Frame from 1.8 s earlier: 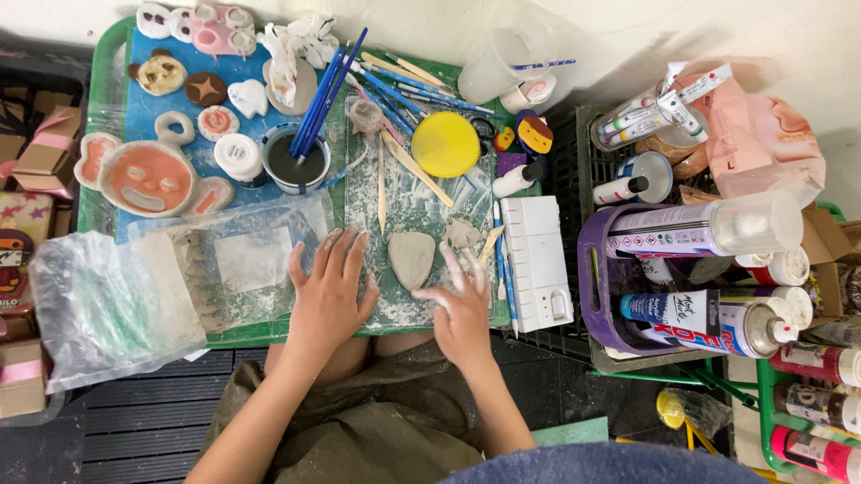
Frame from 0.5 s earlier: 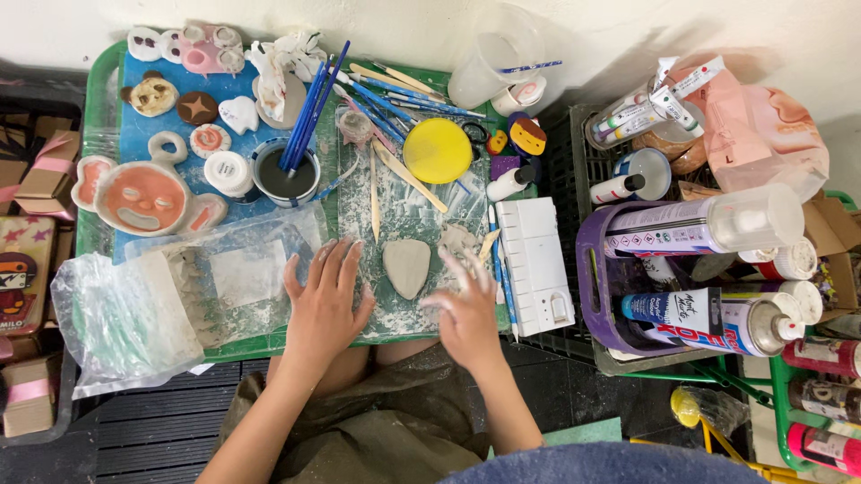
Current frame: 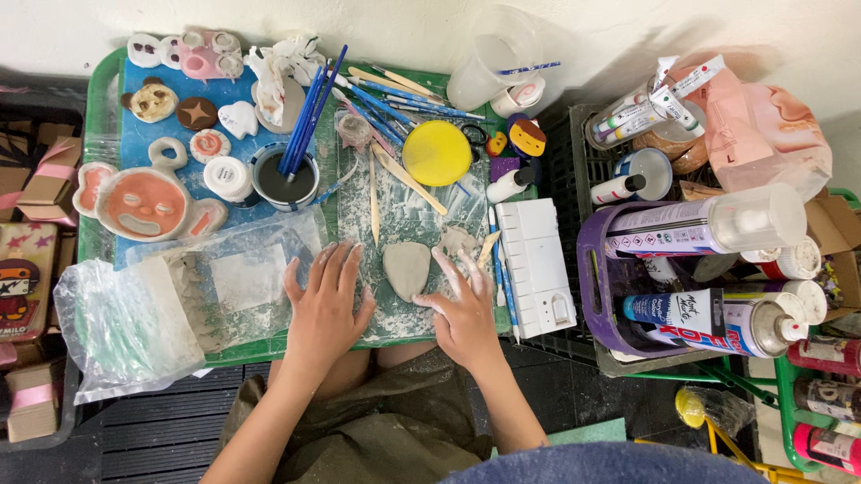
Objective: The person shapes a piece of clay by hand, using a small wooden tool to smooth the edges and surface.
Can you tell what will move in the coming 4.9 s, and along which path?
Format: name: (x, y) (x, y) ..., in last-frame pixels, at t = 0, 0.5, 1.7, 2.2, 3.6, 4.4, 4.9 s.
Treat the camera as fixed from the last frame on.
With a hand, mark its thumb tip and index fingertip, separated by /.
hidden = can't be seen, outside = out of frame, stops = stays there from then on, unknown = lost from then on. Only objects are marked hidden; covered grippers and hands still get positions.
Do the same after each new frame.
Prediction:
right hand: (442, 309)/(419, 302) (441, 308)/(416, 305) (465, 263)/(453, 268) (467, 263)/(455, 266) (451, 299)/(422, 284) (446, 292)/(427, 265) (452, 291)/(431, 260)

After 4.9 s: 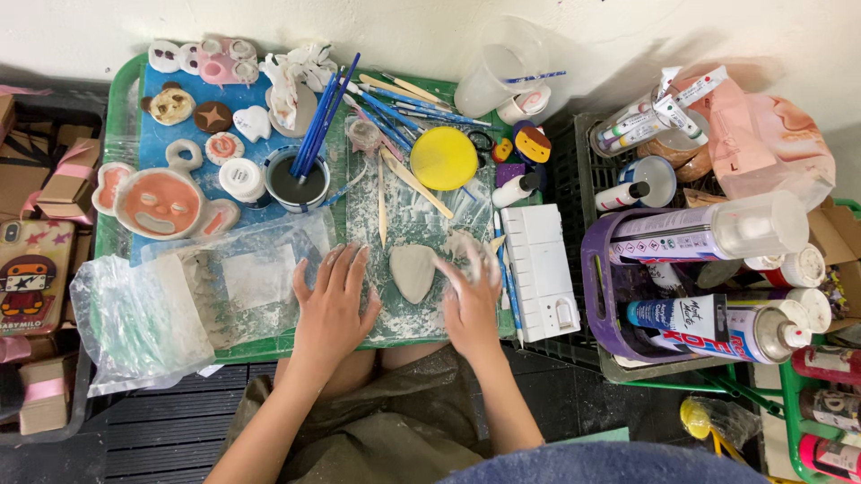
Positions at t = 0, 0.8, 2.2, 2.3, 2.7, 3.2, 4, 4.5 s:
right hand: (454, 292)/(434, 261) (447, 292)/(427, 267) (442, 282)/(419, 255) (437, 287)/(410, 261) (454, 287)/(434, 260) (446, 289)/(425, 260) (423, 291)/(431, 259) (419, 288)/(419, 252)

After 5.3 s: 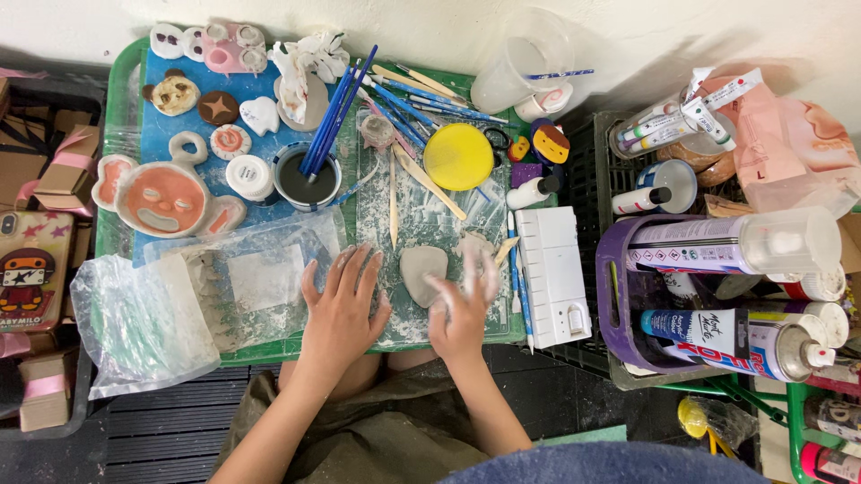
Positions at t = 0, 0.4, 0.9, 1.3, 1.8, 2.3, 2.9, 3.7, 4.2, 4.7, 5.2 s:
flat wooden sculpting tool: (503, 251) (503, 251) (503, 251) (494, 264) (476, 260) (467, 254) (476, 241) (486, 267) (487, 268) (445, 227) (412, 232)
left hand: (381, 296)/(374, 256) (384, 297)/(375, 258) (386, 298)/(381, 259) (402, 278)/(407, 239) (397, 267)/(392, 228) (395, 265)/(389, 226) (396, 266)/(390, 227) (445, 289)/(435, 247) (411, 285)/(399, 255) (381, 279)/(378, 250) (377, 277)/(373, 248)
right hand: (441, 291)/(426, 278) (439, 285)/(433, 255) (436, 298)/(416, 291) (474, 280)/(509, 257) (493, 282)/(494, 243) (486, 277)/(474, 229) (497, 255)/(488, 227) (491, 287)/(498, 266) (490, 286)/(493, 265) (471, 230)/(444, 216) (432, 240)/(414, 237)

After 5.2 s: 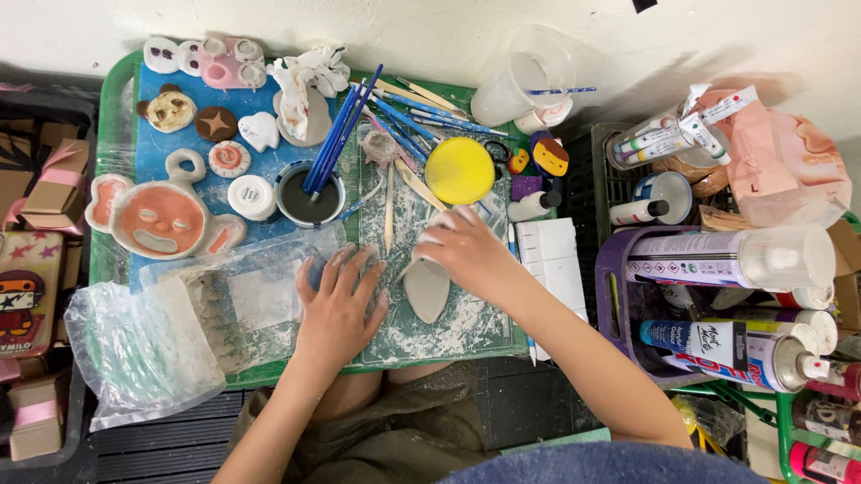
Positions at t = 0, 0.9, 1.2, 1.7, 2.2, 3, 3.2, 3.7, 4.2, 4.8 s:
flat wooden sculpting tool: (420, 253) (457, 228) stops
left hand: (382, 296)/(378, 266) (380, 296)/(378, 259) (380, 296)/(377, 259) (380, 298)/(377, 259) (377, 295)/(376, 258) (378, 295)/(377, 259) (379, 294)/(377, 259) (378, 295)/(378, 259) (381, 296)/(380, 260) (420, 287)/(431, 239)
right hand: (438, 257)/(419, 255) (448, 277)/(427, 262) (439, 279)/(418, 265) (420, 303)/(416, 314) (436, 292)/(415, 284) (437, 302)/(428, 269) (432, 300)/(423, 267) (437, 307)/(418, 295) (431, 293)/(420, 268) (447, 301)/(435, 292)

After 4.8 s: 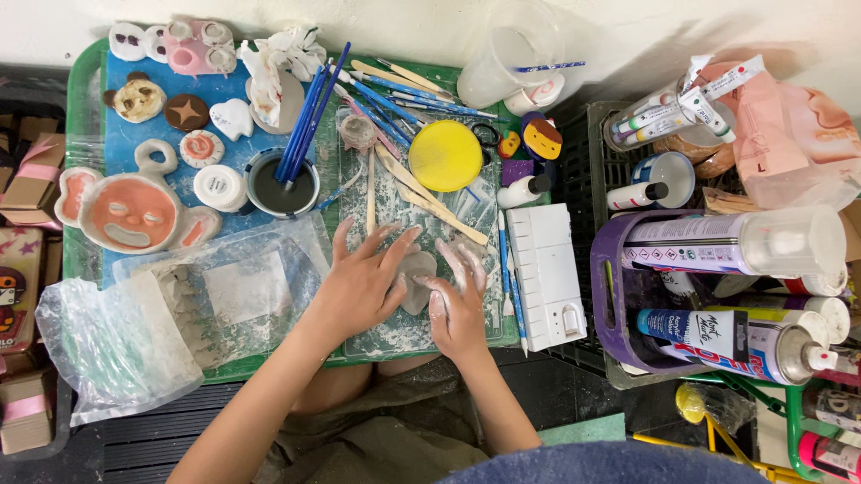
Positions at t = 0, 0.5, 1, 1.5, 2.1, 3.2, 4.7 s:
left hand: (404, 277)/(413, 228) (381, 298)/(376, 243) (379, 327)/(378, 287) (399, 321)/(383, 273) (365, 317)/(361, 280) (377, 320)/(383, 284) (379, 328)/(388, 296)
right hand: (433, 291)/(421, 282) (433, 291)/(418, 279) (452, 278)/(440, 267) (428, 291)/(421, 254) (433, 288)/(418, 265) (421, 283)/(403, 268) (452, 288)/(429, 287)

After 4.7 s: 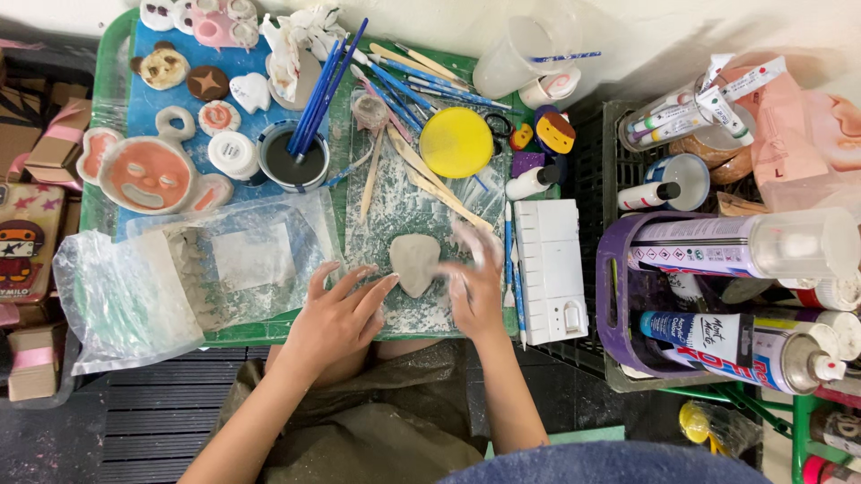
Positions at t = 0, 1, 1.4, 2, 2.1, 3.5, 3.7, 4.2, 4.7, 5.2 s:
left hand: (379, 307)/(390, 275) (379, 313)/(390, 279) (379, 314)/(390, 279) (378, 308)/(383, 275) (377, 307)/(383, 274) (379, 314)/(379, 302) (382, 309)/(378, 301) (409, 273)/(405, 268) (419, 219)/(399, 224) (408, 225)/(388, 225)
right hand: (454, 273)/(432, 272) (431, 298)/(413, 296) (437, 291)/(418, 283) (448, 286)/(426, 296) (443, 280)/(420, 277) (428, 255)/(436, 253) (445, 285)/(436, 273) (432, 278)/(432, 270) (452, 220)/(451, 219) (447, 211)/(422, 182)

